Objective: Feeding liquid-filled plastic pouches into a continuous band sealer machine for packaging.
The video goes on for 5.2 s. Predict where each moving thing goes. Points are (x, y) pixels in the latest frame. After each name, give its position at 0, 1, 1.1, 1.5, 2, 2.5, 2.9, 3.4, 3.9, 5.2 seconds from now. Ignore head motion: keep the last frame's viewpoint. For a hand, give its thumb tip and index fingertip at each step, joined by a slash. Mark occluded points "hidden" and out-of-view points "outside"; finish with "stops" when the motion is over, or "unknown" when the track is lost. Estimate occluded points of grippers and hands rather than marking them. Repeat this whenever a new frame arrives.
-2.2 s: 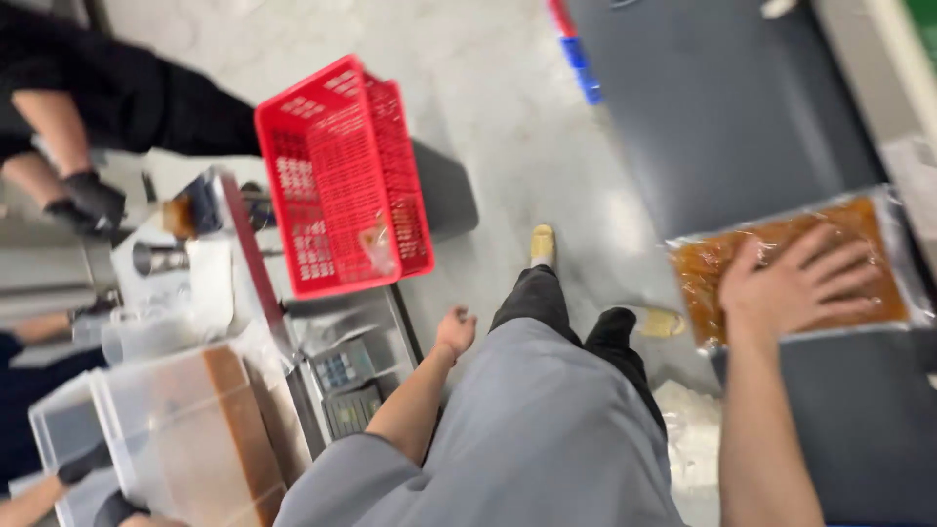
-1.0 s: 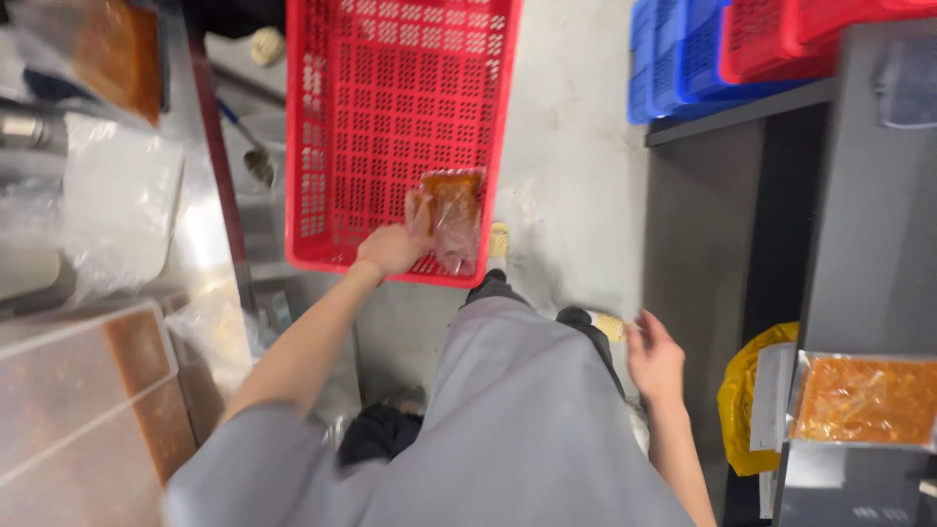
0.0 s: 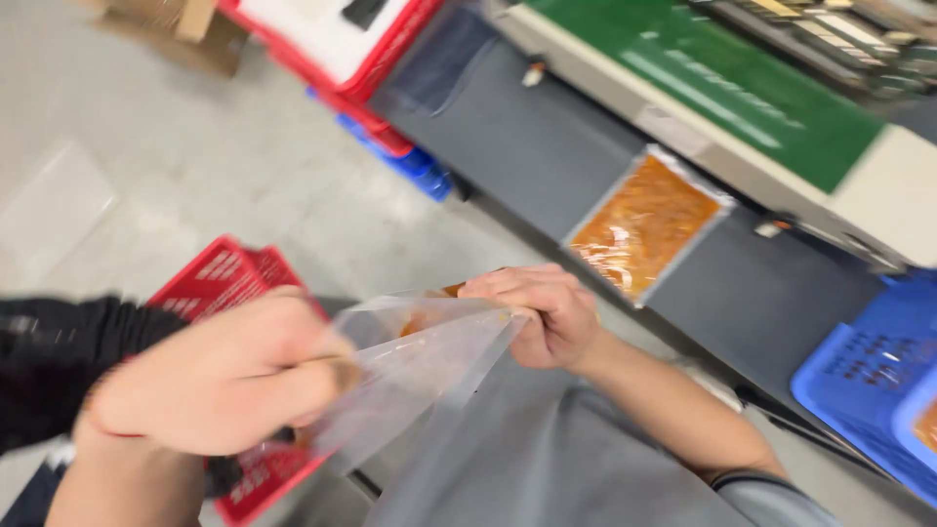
clear pouch of orange sauce: (417, 359) outside outside outside (932, 172) outside (910, 142) (877, 128) (844, 116) (763, 96)
left hand: (347, 370)/(286, 400) (901, 81)/(884, 109) (916, 97)/(901, 123) (931, 116)/(910, 136) (849, 148)/(832, 175) (850, 132)/(842, 159) (814, 120)/(807, 146) (788, 107)/(782, 132) (771, 91)/(766, 118) (718, 56)/(708, 81)
right hand: (517, 310)/(483, 304) outside outside outside outside outside outside outside/(914, 173) (900, 161)/(874, 164) (813, 127)/(794, 139)

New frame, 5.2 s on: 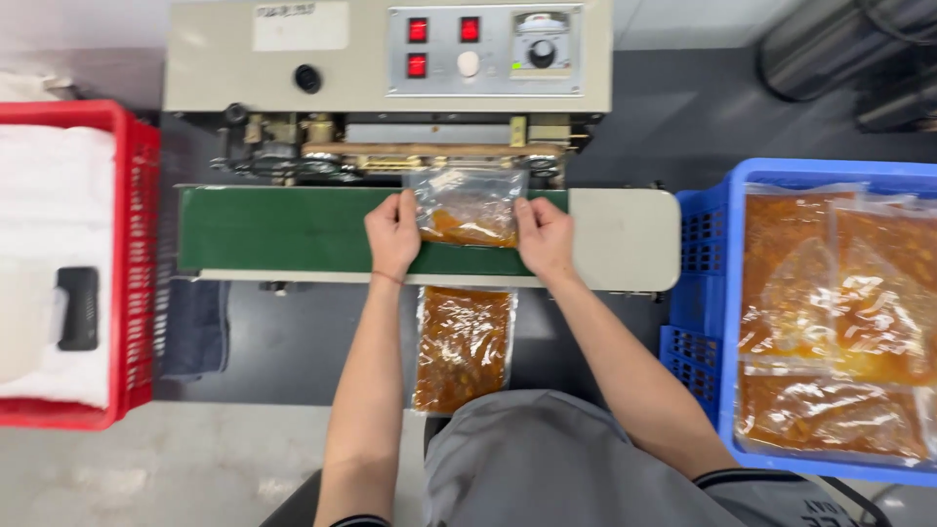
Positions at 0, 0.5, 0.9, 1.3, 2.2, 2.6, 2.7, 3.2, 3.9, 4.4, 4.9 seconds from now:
clear pouch of orange sauce: (466, 206) (449, 207) (434, 208) (414, 208) (375, 208) (358, 206) (354, 205) (336, 202) (309, 200) (282, 198) (257, 198)
left hand: (408, 195)/(418, 214) (391, 193)/(401, 215) (377, 197)/(388, 218) (354, 196)/(366, 218) (313, 190)/(329, 212) (294, 189)/(311, 213) (290, 189)/(307, 213) (272, 189)/(287, 213) (243, 186)/(259, 213) (214, 185)/(233, 211) (191, 189)/(211, 217)
right hand: (524, 202)/(517, 219) (506, 200)/(503, 221) (492, 202)/(491, 224) (470, 202)/(469, 223) (434, 200)/(434, 222) (417, 199)/(418, 221) (413, 199)/(414, 221) (395, 198)/(398, 219) (365, 196)/(370, 218) (341, 195)/(346, 218) (319, 195)/(324, 215)

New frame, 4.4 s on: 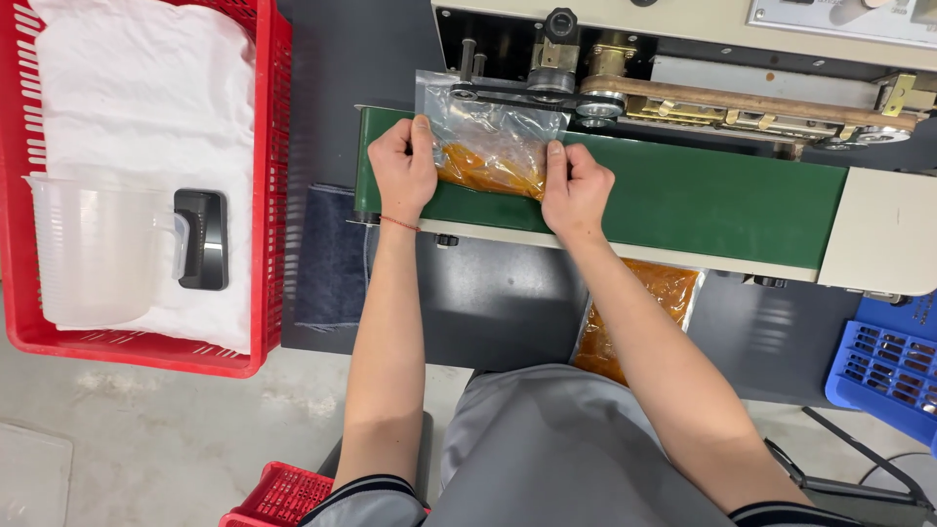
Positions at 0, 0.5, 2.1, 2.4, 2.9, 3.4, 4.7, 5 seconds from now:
flat clear pouch of orange sauce: (640, 319) (640, 319) hidden hidden hidden (737, 479) hidden hidden
clear pouch of orange sauce: (490, 142) (460, 140) (628, 320) (632, 325) (620, 317) (834, 467) outside outside
left hand: (421, 118)/(430, 152) (391, 119)/(402, 156) (592, 368)/(576, 355) (611, 367)/(570, 353) (576, 346)/(563, 359) (771, 368)/(762, 417) outside outside
right hand: (558, 145)/(553, 173) (534, 143)/(530, 167) (655, 367)/(650, 386) (658, 374)/(656, 376) (645, 364)/(637, 381) outside outside outside

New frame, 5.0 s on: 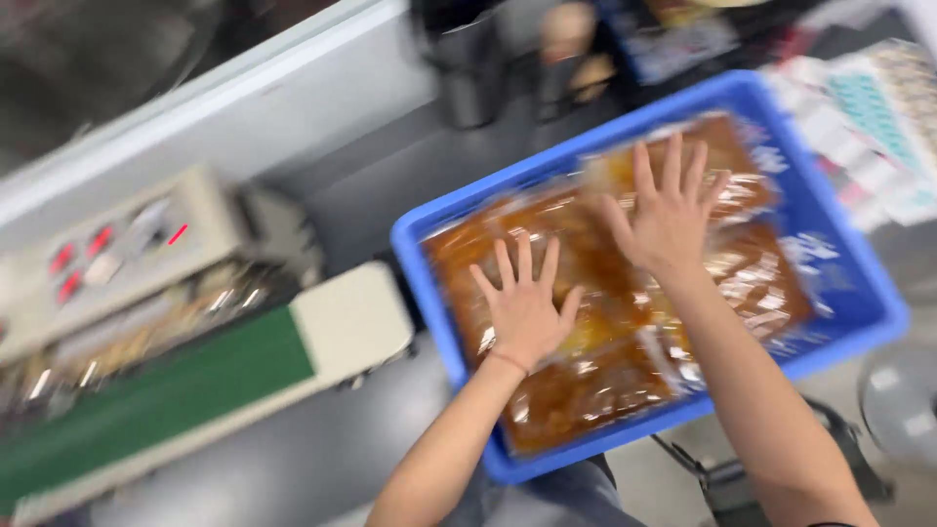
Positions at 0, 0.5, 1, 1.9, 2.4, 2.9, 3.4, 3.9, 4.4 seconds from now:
clear pouch of orange sauce: hidden outside outside outside outside outside outside outside (101, 360)
left hand: (580, 289)/(554, 239) outside outside outside unknown

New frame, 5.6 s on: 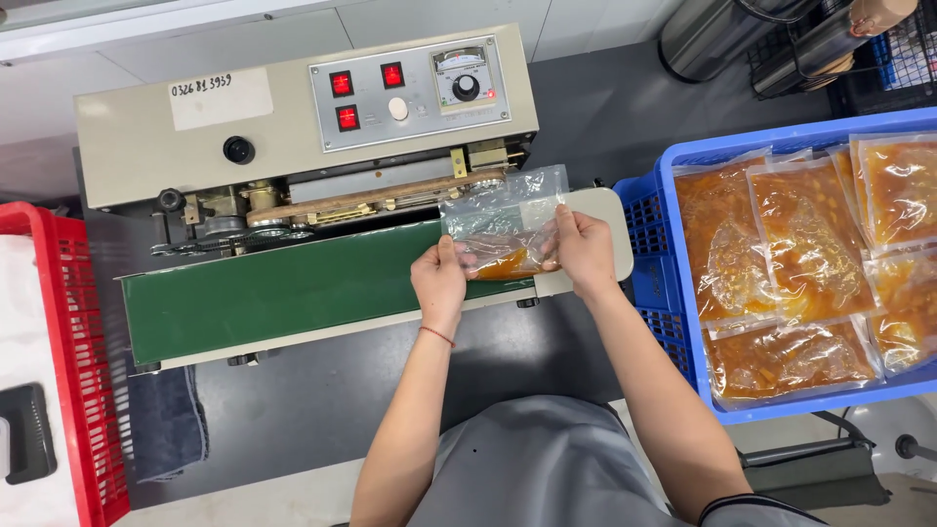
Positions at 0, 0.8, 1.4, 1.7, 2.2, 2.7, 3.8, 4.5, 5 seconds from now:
clear pouch of orange sauce: (505, 225) (467, 233) (439, 249) (426, 252) (409, 254) (391, 259) (340, 270) (311, 275) (287, 281)
left hand: (446, 240)/(468, 249) (409, 245)/(432, 253) (388, 238)/(396, 251) (366, 239)/(383, 259) (346, 241)/(364, 256) (325, 245)/(344, 258) (273, 257)/(293, 270) (240, 262)/(261, 277) (217, 266)/(238, 280)
right hand: (561, 209)/(540, 231) (517, 214)/(500, 232) (484, 220)/(478, 235) (475, 222)/(469, 245) (460, 221)/(455, 251) (441, 224)/(439, 255) (396, 236)/(396, 267) (365, 240)/(370, 272) (342, 246)/(350, 278)

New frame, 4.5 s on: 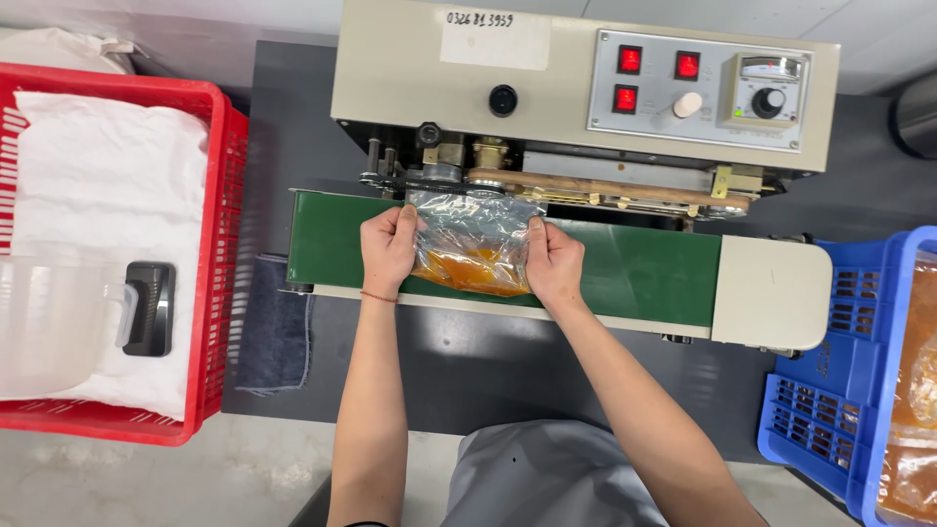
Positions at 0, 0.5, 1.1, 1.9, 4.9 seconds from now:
clear pouch of orange sauce: (473, 243) (448, 242) (418, 233) (379, 228) hidden
left hand: (411, 209)/(426, 231) (387, 206)/(402, 227) (354, 201)/(370, 224) (322, 234)/(333, 246) unknown
right hand: (537, 224)/(529, 258) (512, 223)/(508, 258) (482, 216)/(474, 250) (430, 232)/(430, 254) outside

